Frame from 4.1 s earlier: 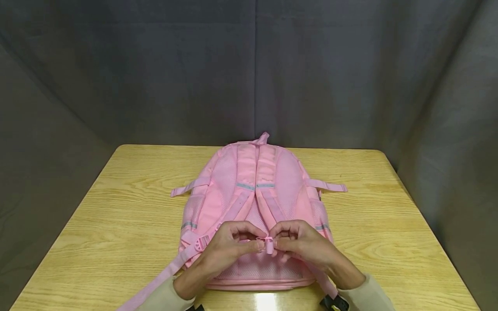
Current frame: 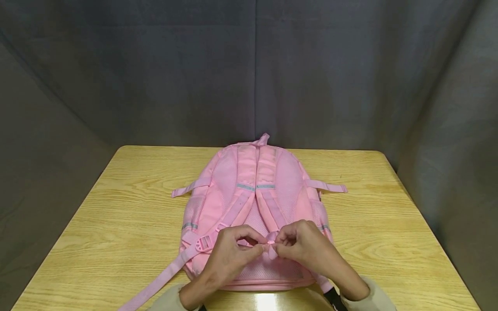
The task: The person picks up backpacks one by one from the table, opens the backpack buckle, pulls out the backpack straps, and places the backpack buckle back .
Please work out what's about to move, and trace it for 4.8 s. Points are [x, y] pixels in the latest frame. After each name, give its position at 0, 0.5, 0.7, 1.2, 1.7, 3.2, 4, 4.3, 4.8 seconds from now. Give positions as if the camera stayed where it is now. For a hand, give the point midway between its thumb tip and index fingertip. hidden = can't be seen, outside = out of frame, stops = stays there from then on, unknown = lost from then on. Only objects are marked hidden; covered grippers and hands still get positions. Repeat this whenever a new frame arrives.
pink plastic buckle: [266, 245] [264, 241] [263, 240] [263, 240] [265, 241] [262, 236] stops
left hand: [267, 241] [262, 234] [261, 232] [263, 233] [266, 237] [261, 229] stops
right hand: [275, 246] [274, 242] [273, 241] [272, 240] [273, 241] [271, 236] stops

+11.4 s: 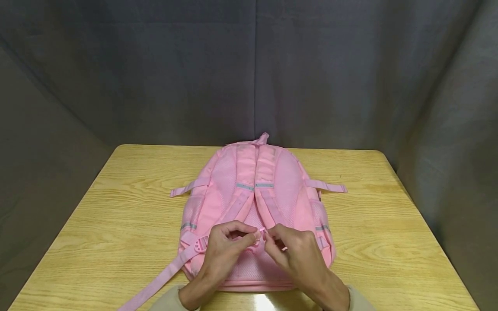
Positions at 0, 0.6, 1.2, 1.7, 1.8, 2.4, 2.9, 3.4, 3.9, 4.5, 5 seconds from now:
pink plastic buckle: [259, 233] [259, 235] [260, 236] [259, 238] [259, 238] [261, 240] [262, 241] [262, 245] [259, 237] [244, 223] [241, 221]
pink chest strap: [265, 238] [271, 243] [272, 246] [274, 242] [273, 242] [272, 242] [273, 237] [273, 238] [273, 234] [269, 228] [269, 227]
left hand: [260, 229] [259, 229] [259, 231] [259, 232] [259, 232] [259, 234] [259, 235] [260, 237] [258, 231] [245, 218] [243, 219]
right hand: [267, 233] [273, 215] [265, 229] [266, 230] [266, 230] [267, 230] [268, 230] [268, 229] [270, 226] [272, 226] [268, 223]

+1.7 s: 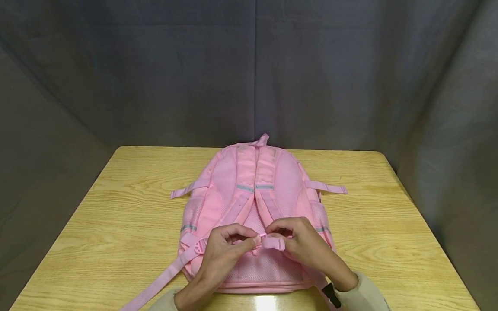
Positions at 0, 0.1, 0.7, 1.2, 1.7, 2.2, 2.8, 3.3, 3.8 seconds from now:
pink plastic buckle: [259, 239] [259, 239] [261, 242] [262, 243] [262, 246] [259, 239] [244, 224] [241, 222] [241, 229]
pink chest strap: [274, 244] [273, 243] [272, 244] [273, 238] [273, 239] [273, 235] [269, 229] stops
left hand: [259, 233] [259, 234] [259, 235] [259, 236] [260, 239] [258, 233] [245, 220] [243, 220] [243, 225]

